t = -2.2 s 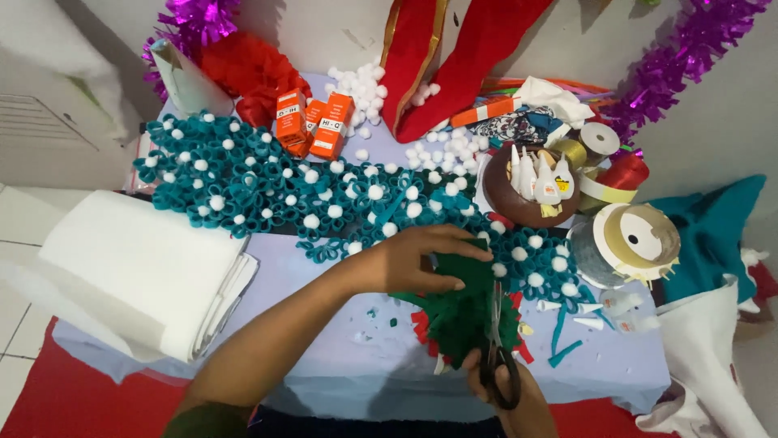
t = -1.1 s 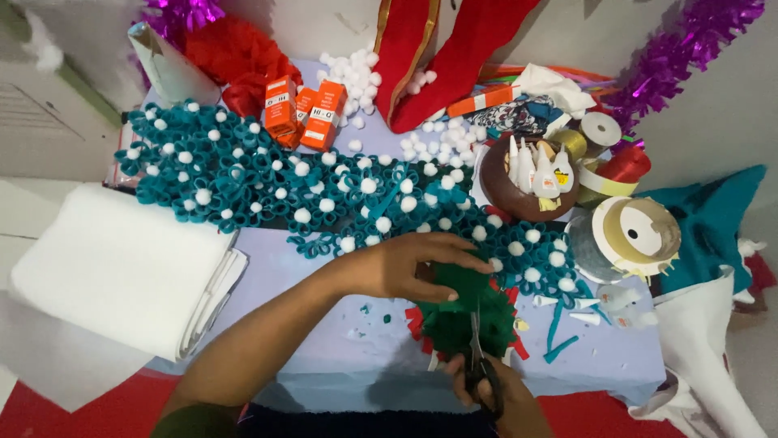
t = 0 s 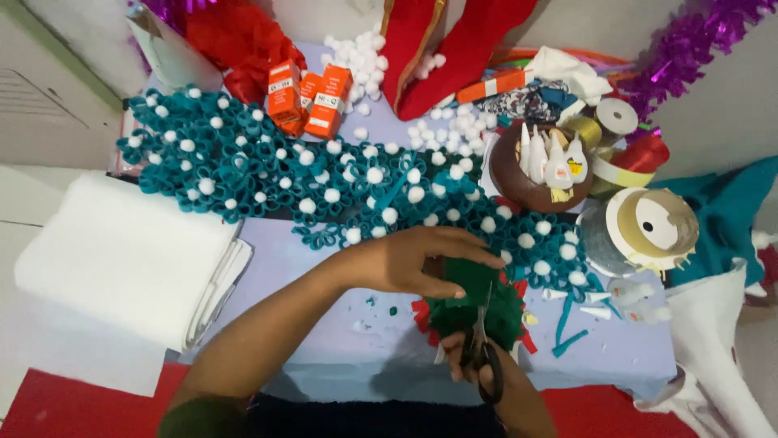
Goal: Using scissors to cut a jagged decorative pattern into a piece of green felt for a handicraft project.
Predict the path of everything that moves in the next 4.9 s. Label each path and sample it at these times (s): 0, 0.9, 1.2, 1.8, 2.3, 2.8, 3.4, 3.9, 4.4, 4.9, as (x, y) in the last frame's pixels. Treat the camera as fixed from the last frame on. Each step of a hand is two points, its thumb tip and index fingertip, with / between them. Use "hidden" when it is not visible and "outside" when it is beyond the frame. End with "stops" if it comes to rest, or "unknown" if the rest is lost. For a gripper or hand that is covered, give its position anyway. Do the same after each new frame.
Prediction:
right hand: (486, 357)/(443, 343) (494, 340)/(461, 348) (489, 344)/(460, 347) (492, 341)/(467, 348) (490, 341)/(468, 347) (485, 346)/(461, 347) (487, 340)/(466, 347) (491, 354)/(466, 350) (487, 345)/(463, 350) (483, 343)/(468, 344)

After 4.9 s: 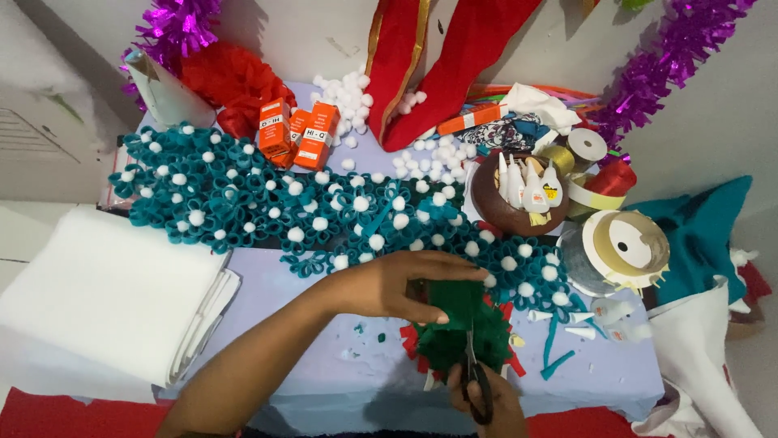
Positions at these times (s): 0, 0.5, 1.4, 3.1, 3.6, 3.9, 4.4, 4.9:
green felt piece: (456, 302) (457, 316) (455, 313) (453, 274) (458, 280) stops
left hand: (445, 319)/(483, 274) (446, 334)/(489, 289) (459, 297)/(453, 302) (448, 271)/(453, 253) (451, 288)/(472, 263) (452, 283)/(473, 252) (455, 298)/(475, 287) (454, 301)/(482, 266)
right hand: (473, 370)/(459, 372) (476, 367)/(451, 373) (476, 364)/(454, 370) (476, 387)/(437, 384) (463, 380)/(441, 379) (460, 377)/(438, 376) (475, 372)/(448, 373) (474, 374)/(450, 379)

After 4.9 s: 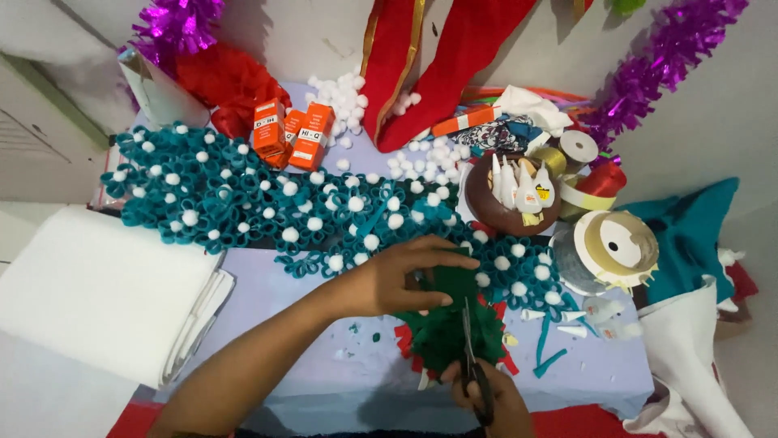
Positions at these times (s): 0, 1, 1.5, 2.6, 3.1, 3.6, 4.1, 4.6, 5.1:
green felt piece: (455, 280) (453, 278) (453, 280) (452, 279) (452, 295) (451, 290) (454, 295) (454, 304) (459, 294)
left hand: (449, 300)/(477, 265) (447, 295)/(474, 260) (446, 297)/(475, 252) (445, 298)/(474, 251) (448, 313)/(480, 267) (449, 306)/(480, 259) (450, 311)/(482, 264) (453, 320)/(487, 273) (453, 322)/(482, 240)
right hand: (469, 374)/(445, 379) (466, 368)/(448, 381) (465, 377)/(440, 381) (469, 376)/(443, 381) (468, 368)/(444, 375) (469, 357)/(446, 369) (465, 372)/(437, 374) (469, 359)/(445, 367) (470, 355)/(446, 367)

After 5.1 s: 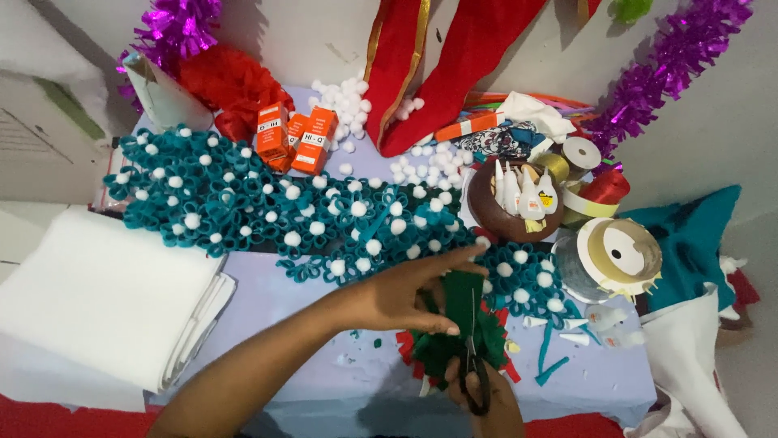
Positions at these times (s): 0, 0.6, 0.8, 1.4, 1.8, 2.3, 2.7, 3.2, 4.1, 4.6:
green felt piece: (461, 301) (457, 305) (456, 307) (452, 305) (451, 307) (453, 318) (456, 317) stops
left hand: (454, 329)/(485, 247) (452, 296)/(455, 284) (451, 291)/(455, 281) (452, 286)/(453, 268) (452, 288)/(450, 270) (453, 301)/(455, 282) (457, 297)/(458, 279) stops
right hand: (470, 361)/(446, 373) (466, 361)/(445, 372) (466, 364)/(443, 372) (460, 369)/(432, 380) (458, 370)/(429, 374) (460, 362)/(432, 366) (460, 366)/(430, 369) (464, 369)/(432, 369) (460, 372)/(435, 369) (456, 372)/(431, 374)

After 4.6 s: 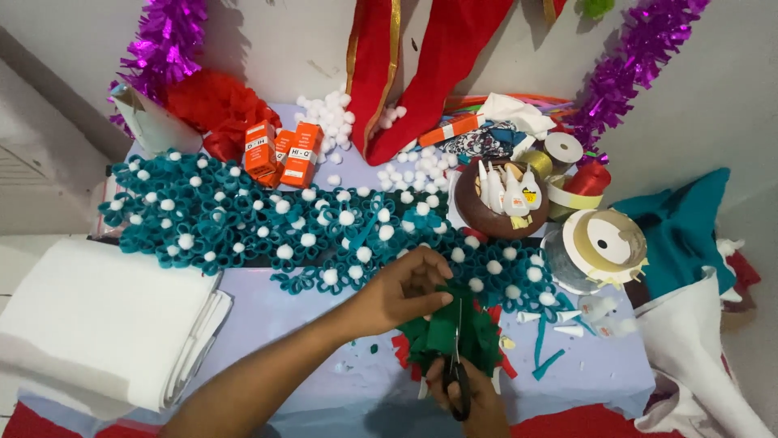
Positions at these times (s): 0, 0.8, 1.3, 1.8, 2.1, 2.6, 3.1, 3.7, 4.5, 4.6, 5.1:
black-handled scissors: (457, 356) (464, 347) (474, 347) (476, 355) (465, 372) (464, 355) stops
green felt piece: (449, 316) (447, 314) (437, 308) (441, 273) (445, 277) (449, 277) (449, 276) (450, 274) (446, 270) (446, 270) (454, 284)
left hand: (448, 297)/(449, 279) (447, 298)/(438, 294) (437, 285)/(441, 284) (439, 273)/(444, 246) (440, 281)/(446, 274) (443, 290)/(455, 268) (446, 289)/(456, 267) (446, 288)/(455, 263) (442, 284)/(451, 257) (442, 282)/(451, 255) (448, 300)/(462, 265)
right hand: (451, 372)/(429, 376) (462, 360)/(442, 362) (493, 370)/(446, 372) (498, 375)/(452, 387) (461, 377)/(441, 382) (457, 361)/(441, 370) (460, 362)/(441, 369) stops

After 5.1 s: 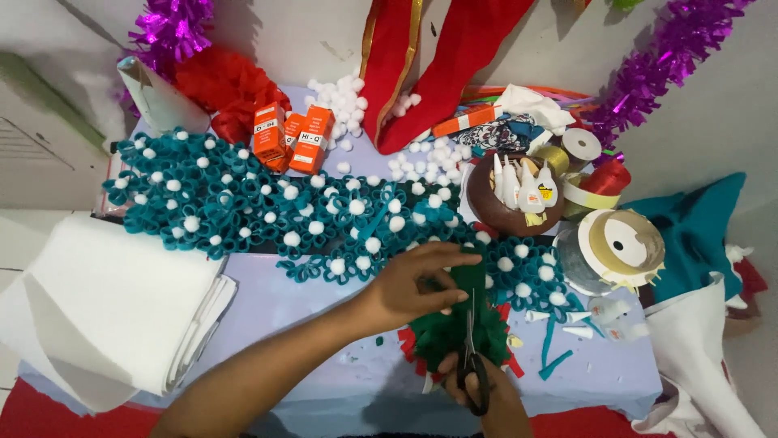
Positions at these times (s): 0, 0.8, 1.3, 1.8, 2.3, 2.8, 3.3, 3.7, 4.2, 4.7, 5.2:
black-handled scissors: (470, 352) (470, 350) (472, 345) (471, 352) (470, 349) (468, 353) (474, 344) (473, 345) (478, 336) (475, 335) (482, 336)
green felt piece: (467, 280) (467, 285) (470, 285) (467, 283) (467, 283) (468, 282) (471, 292) stops
left hand: (460, 296)/(476, 260) (464, 301)/(481, 266) (464, 305)/(482, 269) (464, 302)/(479, 264) (463, 300)/(480, 264) (464, 302)/(480, 265) (467, 314)/(489, 271) (467, 315)/(490, 270) (469, 326)/(498, 270) (467, 321)/(496, 260) (468, 315)/(489, 262)
right hand: (469, 362)/(441, 368) (469, 364)/(438, 362) (468, 360)/(445, 362) (467, 367)/(443, 366) (467, 360)/(446, 365) (462, 367)/(440, 369) (469, 356)/(452, 349) (468, 357)/(447, 363) (472, 346)/(452, 343) (471, 344)/(454, 339) (477, 348)/(460, 345)

